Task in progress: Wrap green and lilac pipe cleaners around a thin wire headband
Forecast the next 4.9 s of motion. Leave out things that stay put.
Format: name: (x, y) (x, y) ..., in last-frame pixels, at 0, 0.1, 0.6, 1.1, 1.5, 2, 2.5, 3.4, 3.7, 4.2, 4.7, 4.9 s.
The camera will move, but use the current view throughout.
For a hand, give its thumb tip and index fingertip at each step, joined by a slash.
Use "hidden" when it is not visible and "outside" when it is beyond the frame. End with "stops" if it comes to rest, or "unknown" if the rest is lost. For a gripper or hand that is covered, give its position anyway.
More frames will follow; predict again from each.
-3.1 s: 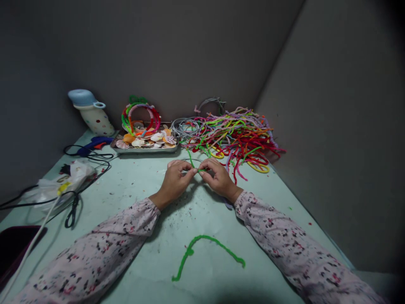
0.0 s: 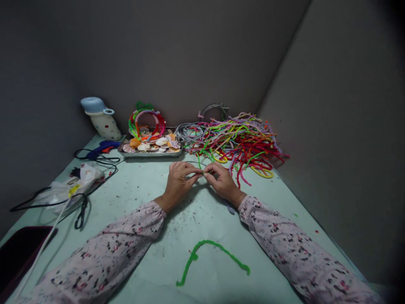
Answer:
left hand: (202, 175)/(203, 172) (201, 175)/(202, 171) (201, 174)/(201, 174) (201, 174)/(200, 174) (201, 174)/(200, 174) (200, 173)/(199, 177) (199, 172)/(199, 177) (194, 166)/(197, 169) (196, 168)/(197, 172) stops
right hand: (205, 174)/(204, 174) (205, 174)/(204, 174) (204, 174)/(204, 175) (204, 174)/(205, 175) (205, 174)/(205, 175) (204, 175)/(204, 176) (205, 175)/(204, 176) (215, 153)/(211, 161) (211, 152)/(207, 157) (213, 156)/(209, 159) (220, 152)/(214, 157) (206, 163)/(204, 167)

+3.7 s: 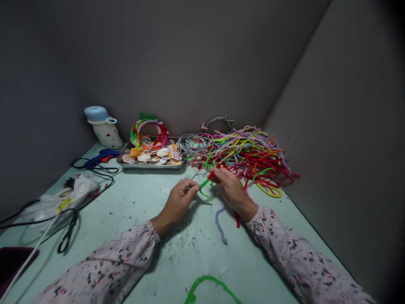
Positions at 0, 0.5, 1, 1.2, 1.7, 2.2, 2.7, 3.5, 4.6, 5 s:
wire headband wrapped with pipe cleaners: (206, 182) (207, 183) (208, 183) (204, 187) (203, 185) (201, 187) stops
right hand: (214, 169)/(210, 173) (216, 173)/(212, 176) (224, 169)/(217, 173) (209, 181)/(206, 184) (207, 188)/(206, 184) (204, 189)/(202, 187) stops

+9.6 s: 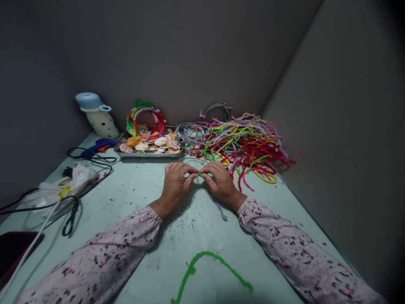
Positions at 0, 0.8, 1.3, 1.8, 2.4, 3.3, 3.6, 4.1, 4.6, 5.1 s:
wire headband wrapped with pipe cleaners: (199, 173) (198, 173) (199, 172) (202, 166) (206, 172) (210, 171) (206, 167) (207, 169) (198, 168) (198, 171)
left hand: (197, 174)/(196, 173) (197, 174)/(196, 175) (197, 174)/(197, 177) (193, 169)/(193, 172) (200, 177)/(201, 179) (202, 176)/(203, 180) (198, 173)/(199, 176) (199, 174)/(201, 176) (194, 169)/(195, 173) (193, 174)/(198, 173)
right hand: (202, 175)/(199, 174) (202, 175)/(199, 174) (202, 175)/(199, 174) (206, 169)/(205, 173) (209, 166)/(206, 171) (224, 153)/(220, 160) (218, 156)/(211, 162) (212, 161)/(210, 167) (204, 173)/(202, 166) (203, 173)/(199, 169)

